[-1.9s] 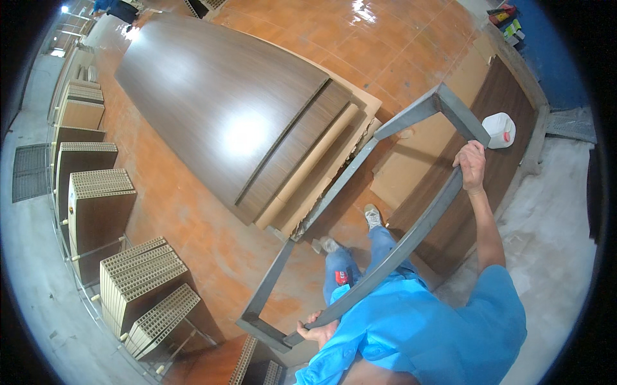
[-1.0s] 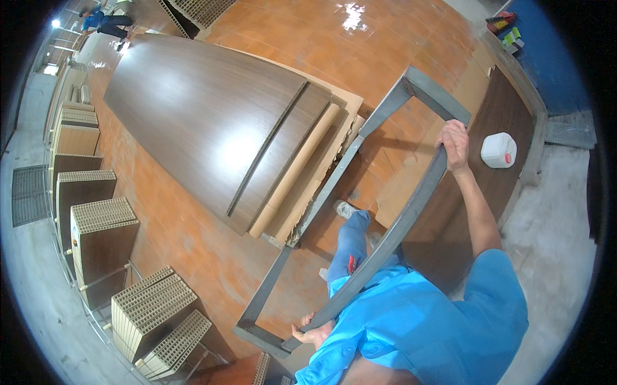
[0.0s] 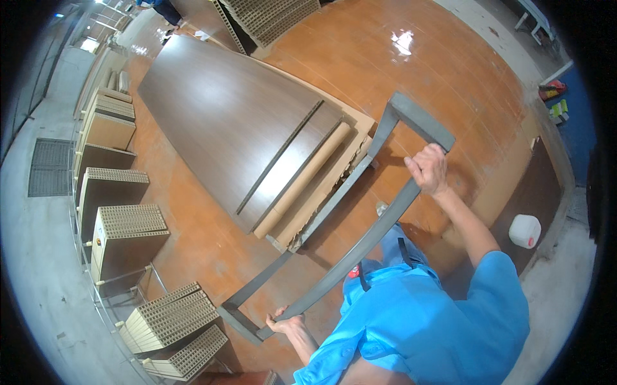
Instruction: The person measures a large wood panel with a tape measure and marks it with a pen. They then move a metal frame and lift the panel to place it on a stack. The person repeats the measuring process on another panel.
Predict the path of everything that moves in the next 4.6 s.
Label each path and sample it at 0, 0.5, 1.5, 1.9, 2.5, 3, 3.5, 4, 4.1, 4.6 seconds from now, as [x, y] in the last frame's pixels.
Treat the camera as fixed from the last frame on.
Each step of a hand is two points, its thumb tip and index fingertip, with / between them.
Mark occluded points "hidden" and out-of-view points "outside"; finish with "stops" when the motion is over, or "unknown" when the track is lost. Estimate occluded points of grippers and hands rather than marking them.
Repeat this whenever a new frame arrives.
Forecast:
flatbed cart with grey metal handle frame: [331, 200] [333, 195] [322, 193] [309, 182] [310, 186] [283, 177] [271, 165] [280, 136] [275, 140] [275, 140]
left hand: [265, 316]/[275, 317] [250, 314]/[262, 315] [330, 229]/[344, 224] [282, 223]/[302, 221] [280, 263]/[297, 257] [252, 229]/[268, 225] [232, 198]/[246, 199] [235, 97]/[231, 111] [313, 25]/[305, 32] outside
right hand: [407, 161]/[417, 169] [401, 183]/[412, 185] [420, 229]/[417, 218] [485, 159]/[482, 159] [495, 62]/[491, 59] outside outside outside outside unknown

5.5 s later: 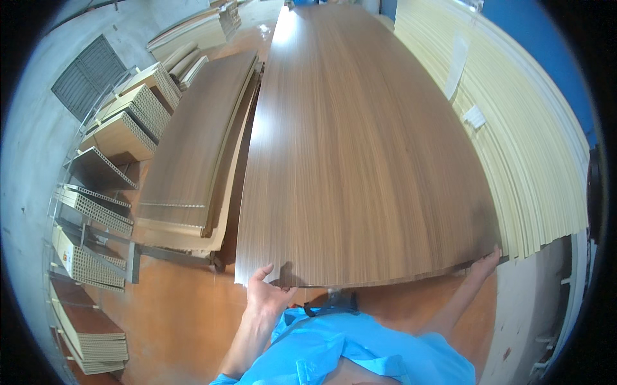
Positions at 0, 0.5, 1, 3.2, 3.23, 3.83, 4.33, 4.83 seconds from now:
large brown wood-grain panel: [357, 140] [310, 129] [252, 117] [241, 127] [240, 127] [240, 131] [235, 131] [236, 143]
left hand: [268, 267]/[286, 274] [178, 231]/[197, 225] [162, 213]/[173, 211] [190, 221]/[193, 219] [190, 219]/[192, 218] [190, 220]/[193, 219] [184, 220]/[187, 220] [184, 217]/[186, 217]
right hand: [498, 244]/[492, 241] [503, 228]/[488, 218] [396, 212]/[380, 211] [272, 160]/[280, 169] [269, 157]/[277, 166] [276, 166]/[280, 171] [279, 173]/[280, 179] [284, 176]/[288, 185]

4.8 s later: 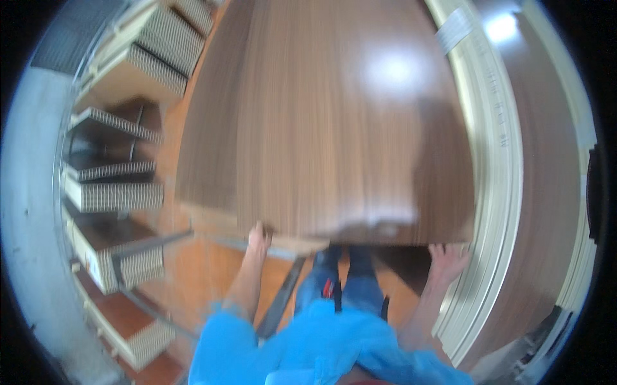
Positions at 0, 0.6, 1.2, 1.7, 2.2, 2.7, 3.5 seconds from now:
large brown wood-grain panel: [342, 106] [347, 97] [369, 113] [379, 107] [382, 106] [368, 119] [254, 99]
left hand: [258, 221]/[263, 223] [255, 216]/[257, 214] [294, 215]/[295, 213] [299, 212]/[299, 213] [291, 211]/[292, 212] [282, 207]/[285, 208] [145, 257]/[107, 186]
right hand: [468, 247]/[454, 237] [461, 243]/[446, 230] [487, 248]/[473, 233] [486, 253]/[474, 236] [471, 273]/[460, 246] [355, 321]/[369, 278] [182, 329]/[172, 296]

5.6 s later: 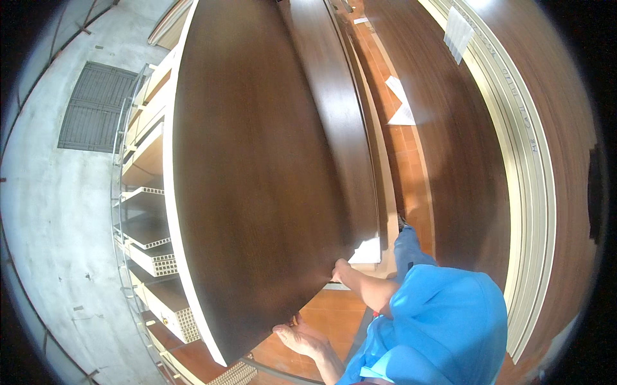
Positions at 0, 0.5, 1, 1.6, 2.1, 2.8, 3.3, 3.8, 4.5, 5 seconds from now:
flatbed cart with grey metal handle frame: [337, 285] [337, 285] [337, 285] [337, 285] [337, 285] [337, 285] [337, 285] [337, 285] [307, 283] [309, 284]
large brown wood-grain panel: [255, 159] [266, 157] [317, 140] [305, 152] [305, 172] [303, 163] stops
left hand: [276, 330]/[275, 311] [237, 303]/[251, 291] [293, 260]/[307, 254] [283, 254]/[287, 253] [279, 255]/[282, 254] [386, 282]/[386, 280] [400, 330]/[404, 331] [390, 378]/[393, 379] outside outside
right hand: [327, 257]/[319, 259] [356, 268]/[361, 262] [405, 232]/[400, 232] [362, 251]/[360, 253] [346, 257]/[346, 259] [385, 260]/[387, 262] [368, 236]/[370, 238] [256, 384]/[242, 374] [254, 326]/[271, 319] [261, 332]/[280, 324]

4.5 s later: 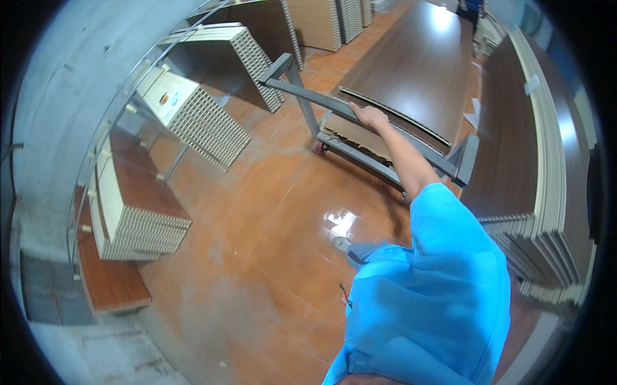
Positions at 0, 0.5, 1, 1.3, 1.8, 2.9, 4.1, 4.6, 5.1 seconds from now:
flatbed cart with grey metal handle frame: [361, 157] [359, 161] [344, 181] [336, 198] [325, 226] [307, 282] [304, 294] [281, 301] [250, 261]
left hand: [316, 344]/[321, 344] [232, 308]/[238, 309] [216, 202]/[219, 205] [223, 134]/[223, 134] [228, 166]/[230, 171] [216, 246]/[222, 244] [231, 283]/[234, 279] [228, 290]/[241, 286] [179, 322]/[182, 321]
right hand: [351, 105]/[364, 120] [360, 112]/[377, 125] [341, 153]/[360, 167] [322, 195]/[340, 210] [306, 246]/[323, 259] [304, 324]/[310, 329] [345, 337]/[346, 342] [197, 271]/[201, 266] [193, 269]/[199, 264]

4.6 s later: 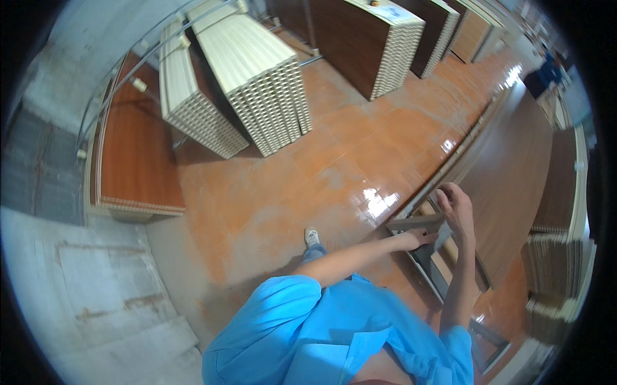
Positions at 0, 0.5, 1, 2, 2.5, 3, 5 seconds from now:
flatbed cart with grey metal handle frame: [434, 269] [441, 236] stops
left hand: [436, 237]/[429, 237] [216, 250]/[219, 250] [264, 257]/[268, 258] [191, 251]/[193, 254] [204, 223]/[207, 227] [245, 190]/[246, 189] [391, 17]/[386, 16]
right hand: [442, 194]/[443, 190] [358, 187]/[366, 185] [323, 196]/[323, 192] [67, 127]/[70, 127] unknown

